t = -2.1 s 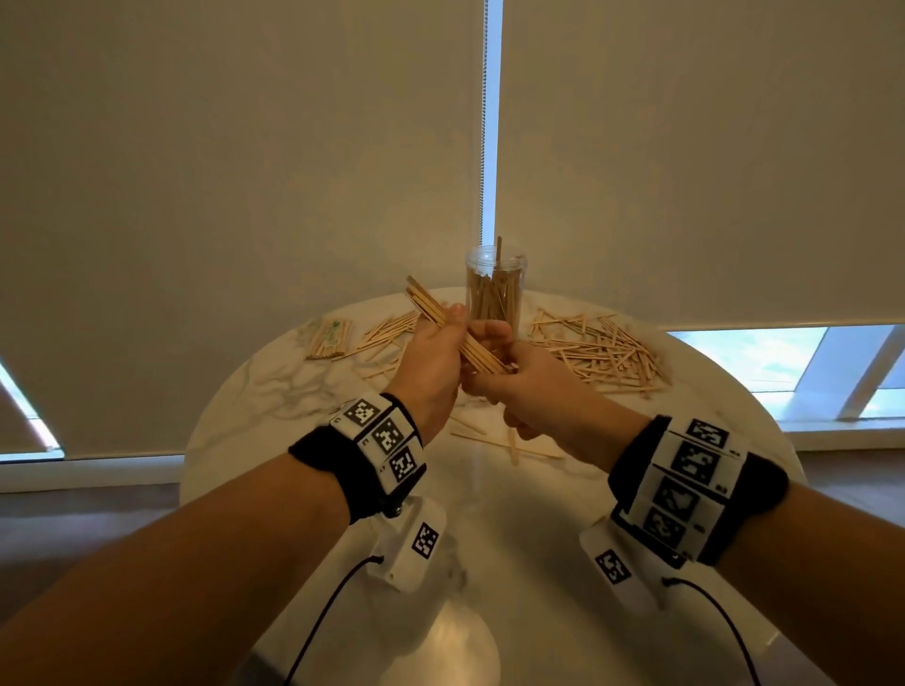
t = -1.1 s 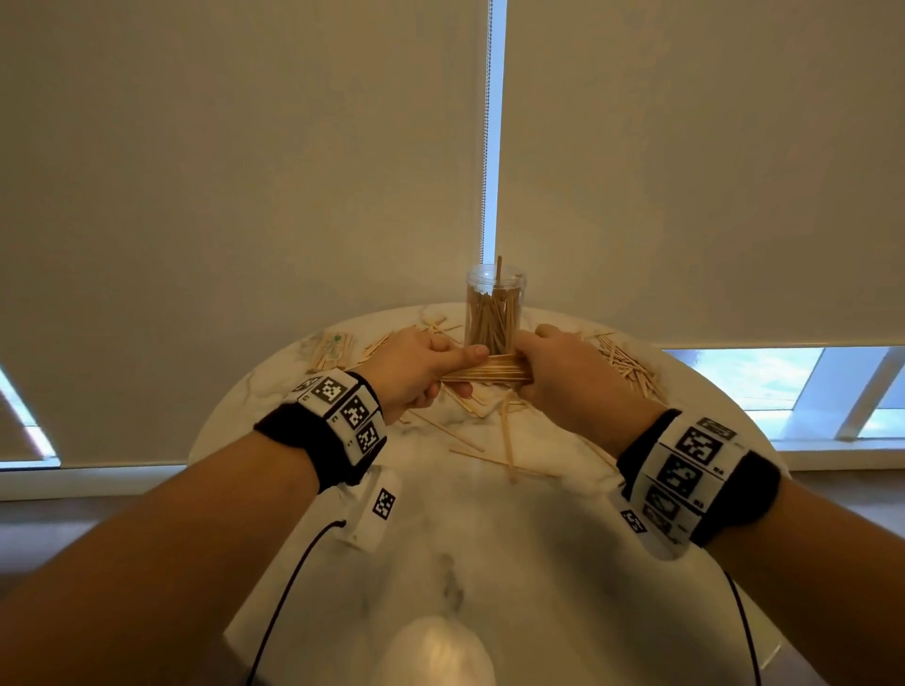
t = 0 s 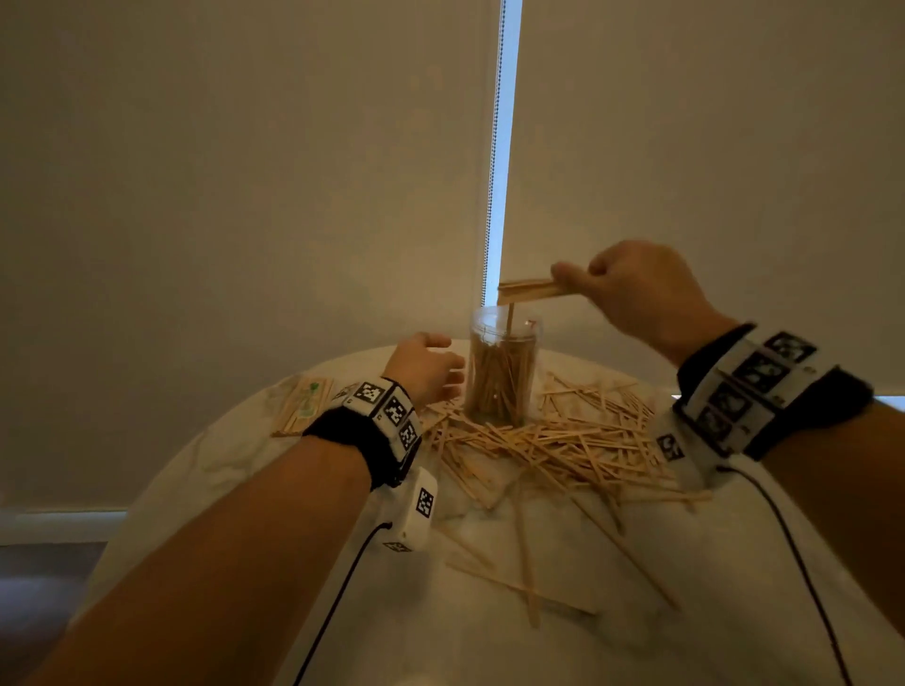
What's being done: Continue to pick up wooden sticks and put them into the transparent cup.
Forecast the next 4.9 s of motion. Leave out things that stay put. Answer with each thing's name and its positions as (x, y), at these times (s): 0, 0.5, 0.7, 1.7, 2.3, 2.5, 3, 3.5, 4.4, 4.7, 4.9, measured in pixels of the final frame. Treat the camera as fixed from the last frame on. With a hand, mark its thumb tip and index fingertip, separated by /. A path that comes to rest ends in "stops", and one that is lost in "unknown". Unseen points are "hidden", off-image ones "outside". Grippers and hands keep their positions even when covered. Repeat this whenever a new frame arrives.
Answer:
bundle of wooden sticks: (544, 289) (508, 332) (507, 345) hidden hidden hidden hidden hidden hidden hidden hidden
bundle of wooden sticks: hidden hidden hidden hidden hidden hidden (553, 573) (577, 518) (539, 457) (575, 438) (563, 448)
left hand: (463, 356)/(449, 343) (524, 360)/(488, 319) (511, 365)/(492, 324) (445, 434)/(428, 410) (385, 505)/(407, 479) (394, 507)/(404, 497) (458, 493)/(462, 475) (458, 471)/(474, 472) (388, 434)/(360, 446) (399, 397)/(367, 388) (421, 409)/(376, 414)
right hand: (552, 264)/(595, 306) (483, 312)/(508, 312) (502, 316)/(505, 319) (542, 419)/(567, 430) (546, 524)/(563, 529) (491, 586)/(524, 546) (568, 600)/(581, 598) (582, 530)/(588, 549) (540, 464)/(554, 482) (571, 420)/(589, 413) (541, 461)/(573, 434)

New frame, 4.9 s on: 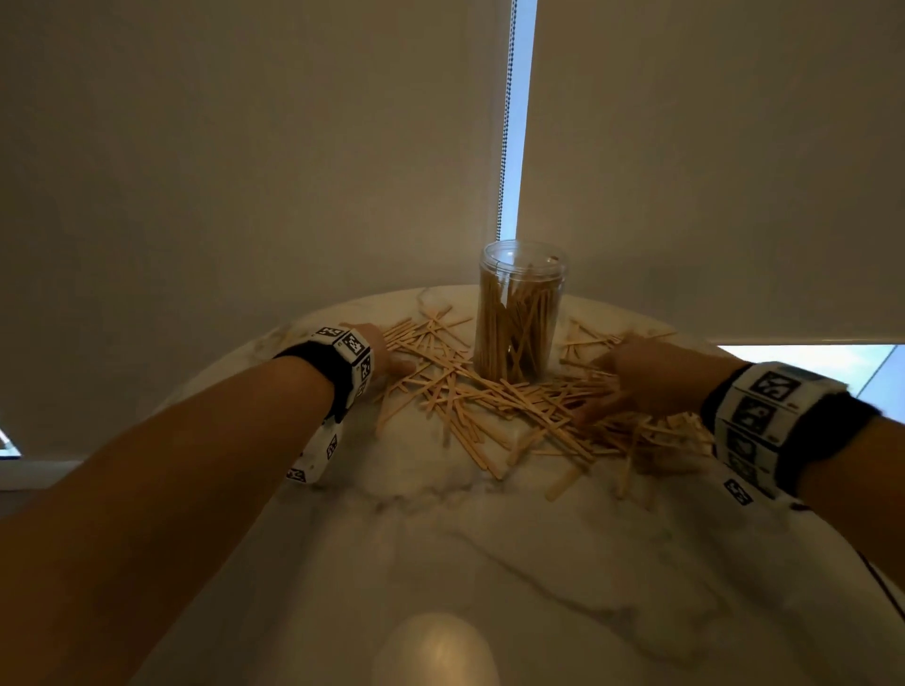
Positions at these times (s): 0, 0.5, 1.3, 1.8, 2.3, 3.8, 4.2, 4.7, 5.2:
bundle of wooden sticks: (591, 410) (546, 446) (534, 360) (461, 310) (398, 308) (437, 297) (529, 288) (492, 299) (454, 264)
left hand: (424, 363)/(373, 369) (394, 411)/(376, 420) (372, 397)/(394, 414) (495, 286)/(488, 338) (387, 260)/(406, 284) (438, 223)/(457, 259) (573, 255)/(566, 292) (530, 224)/(532, 268) (454, 208)/(467, 234)
right hand: (565, 426)/(603, 393) (555, 469)/(563, 448) (533, 384)/(534, 390) (472, 359)/(465, 353) (454, 373)/(447, 387) (531, 262)/(510, 268) (609, 154)/(620, 130) (553, 197)/(552, 168) (468, 357)/(471, 342)

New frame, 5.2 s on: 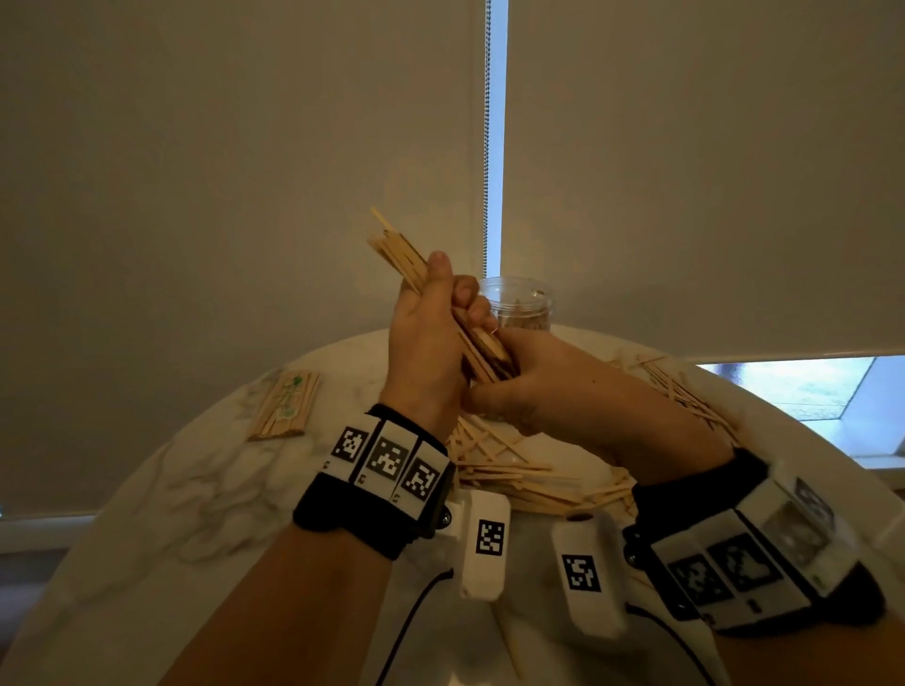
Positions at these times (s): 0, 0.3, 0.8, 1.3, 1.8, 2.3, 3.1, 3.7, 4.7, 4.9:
bundle of wooden sticks: (441, 307) (471, 295) (481, 341) (511, 365) (510, 345) (515, 352) (502, 337) (517, 302) (516, 321) hidden
left hand: (439, 254)/(453, 277) (479, 268)/(520, 283) (434, 242)/(469, 270) (530, 327)/(523, 324) (508, 310)/(500, 335) (499, 265)/(518, 311) (467, 277)/(490, 318) (551, 329)/(466, 284) (534, 342)/(476, 295) (539, 344)/(459, 292)
right hand: (459, 396)/(462, 381) (484, 344)/(489, 355) (508, 374)/(509, 381) (522, 379)/(521, 370) (527, 358)/(535, 350) (521, 373)/(545, 384) (521, 306)/(555, 368) (497, 283)/(534, 273) (491, 276)/(498, 293) (541, 267)/(548, 286)

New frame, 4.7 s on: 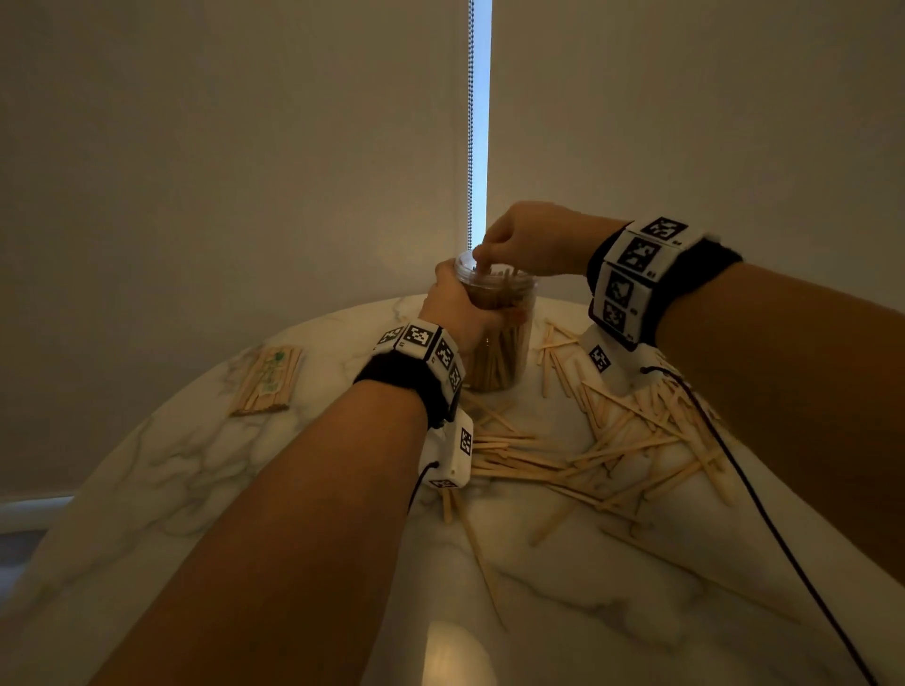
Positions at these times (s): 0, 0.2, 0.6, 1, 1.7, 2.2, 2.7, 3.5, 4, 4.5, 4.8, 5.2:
bundle of wooden sticks: hidden hidden (492, 458) (496, 484) (535, 512) (582, 496) (591, 471) (284, 389) (417, 442) (337, 432) (314, 409) (348, 382)
left hand: (520, 314)/(461, 267) (526, 316)/(444, 264) (430, 434)/(379, 408) (400, 469)/(384, 461) (378, 480)/(361, 474) (361, 491)/(347, 495) (389, 400)/(403, 442) (283, 360)/(315, 385) (426, 385)/(469, 417) (342, 371)/(373, 422) (319, 367)/(350, 406) (370, 366)/(378, 383)
right hand: (477, 246)/(484, 264) (527, 236)/(535, 256) (502, 497)/(521, 435) (512, 503)/(547, 503) (543, 521)/(567, 526) (580, 487)/(597, 514) (585, 457)/(574, 482) (496, 554)/(477, 564) (474, 430)/(459, 461) (422, 422)/(458, 455) (364, 466)/(440, 446) (462, 457)/(477, 458)

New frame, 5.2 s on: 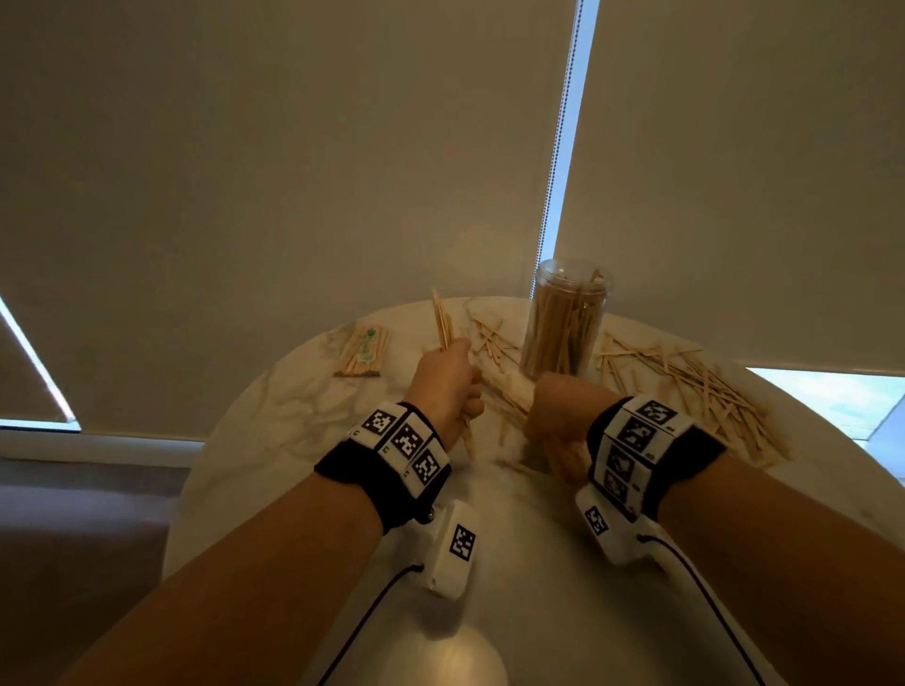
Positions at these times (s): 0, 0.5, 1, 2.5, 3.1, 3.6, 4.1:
bundle of wooden sticks: (450, 354) (498, 302) (559, 309) (496, 282) (599, 326) (588, 309) (577, 291)
left hand: (467, 343)/(475, 356) (523, 297)/(524, 306) (596, 287)/(577, 331) (509, 250)/(517, 283) (615, 335)/(601, 329) (586, 351)/(579, 303) (520, 213)/(535, 265)
right hand: (532, 430)/(544, 433) (565, 399)/(570, 411) (572, 333)/(559, 328) (517, 372)/(527, 381) (614, 266)/(606, 315) (567, 289)/(577, 332) (646, 254)/(651, 316)

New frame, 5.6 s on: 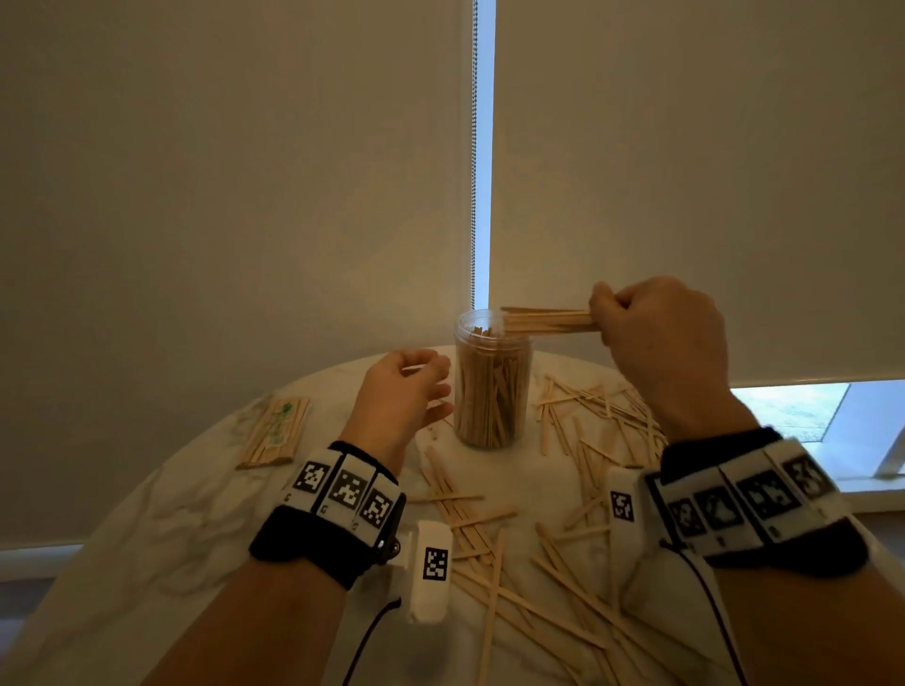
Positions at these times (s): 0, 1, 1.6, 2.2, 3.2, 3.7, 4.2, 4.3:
bundle of wooden sticks: (552, 321) (495, 340) (495, 365) hidden hidden hidden hidden hidden
pile of loose wooden sticks: (573, 530) (573, 530) (573, 530) (573, 530) (552, 548) (553, 564) (531, 594) (528, 591)
left hand: (446, 355)/(438, 355) (518, 371)/(463, 323) (515, 373)/(462, 325) (420, 368)/(431, 361) (429, 484)/(439, 485) (452, 517)/(412, 497) (467, 556)/(393, 556) (472, 564)/(414, 563)
right hand: (599, 279)/(605, 335) (469, 323)/(496, 318) (461, 317)/(477, 334) (521, 382)/(530, 372) (607, 413)/(626, 420) (616, 462)/(648, 465) (538, 552)/(616, 544) (542, 578)/(604, 555)

